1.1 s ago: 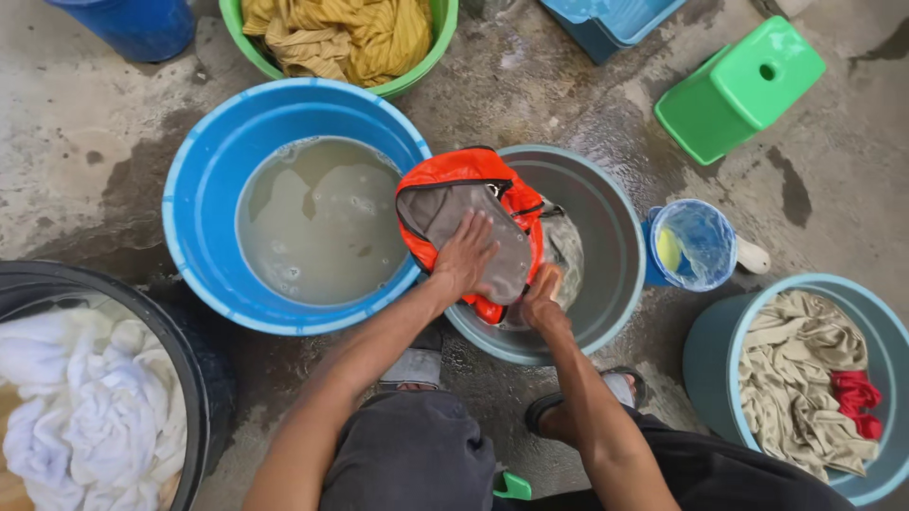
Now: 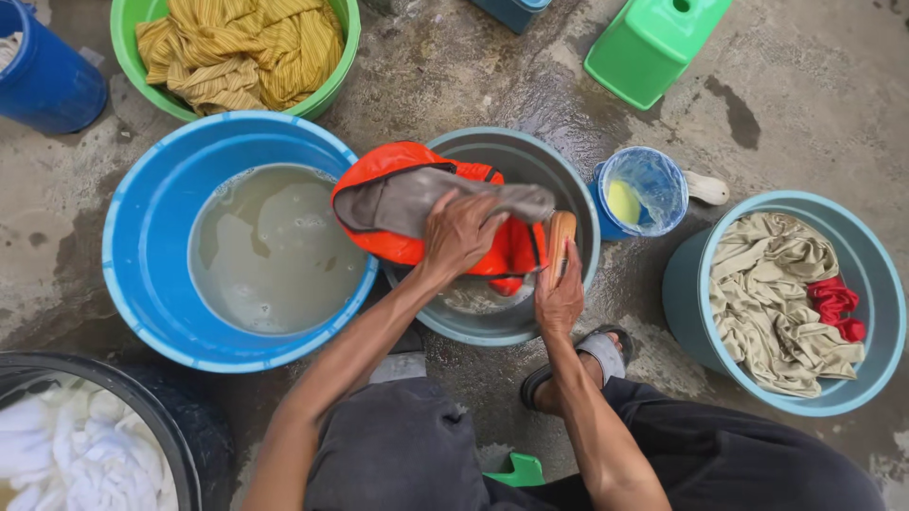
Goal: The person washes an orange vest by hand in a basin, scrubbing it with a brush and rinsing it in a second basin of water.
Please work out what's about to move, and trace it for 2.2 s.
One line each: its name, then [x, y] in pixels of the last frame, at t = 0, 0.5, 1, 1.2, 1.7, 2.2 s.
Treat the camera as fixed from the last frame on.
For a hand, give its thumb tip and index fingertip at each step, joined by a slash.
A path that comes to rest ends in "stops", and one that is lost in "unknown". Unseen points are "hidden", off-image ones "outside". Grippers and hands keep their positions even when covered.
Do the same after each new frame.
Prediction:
orange and grey vest: [433, 216] [451, 250] [459, 257] [453, 255] [444, 251] [461, 271]
wooden scrub brush: [561, 244] [541, 248] [545, 244] [543, 241] [520, 244] [558, 241]
left hand: [504, 217]/[500, 204] [440, 223]/[440, 219] [456, 254]/[457, 249] [465, 248]/[474, 220] [489, 296]/[481, 278] [480, 254]/[480, 243]
right hand: [542, 264]/[574, 241] [531, 265]/[555, 244] [532, 260]/[557, 244] [530, 257]/[555, 241] [514, 264]/[535, 246] [539, 252]/[557, 249]

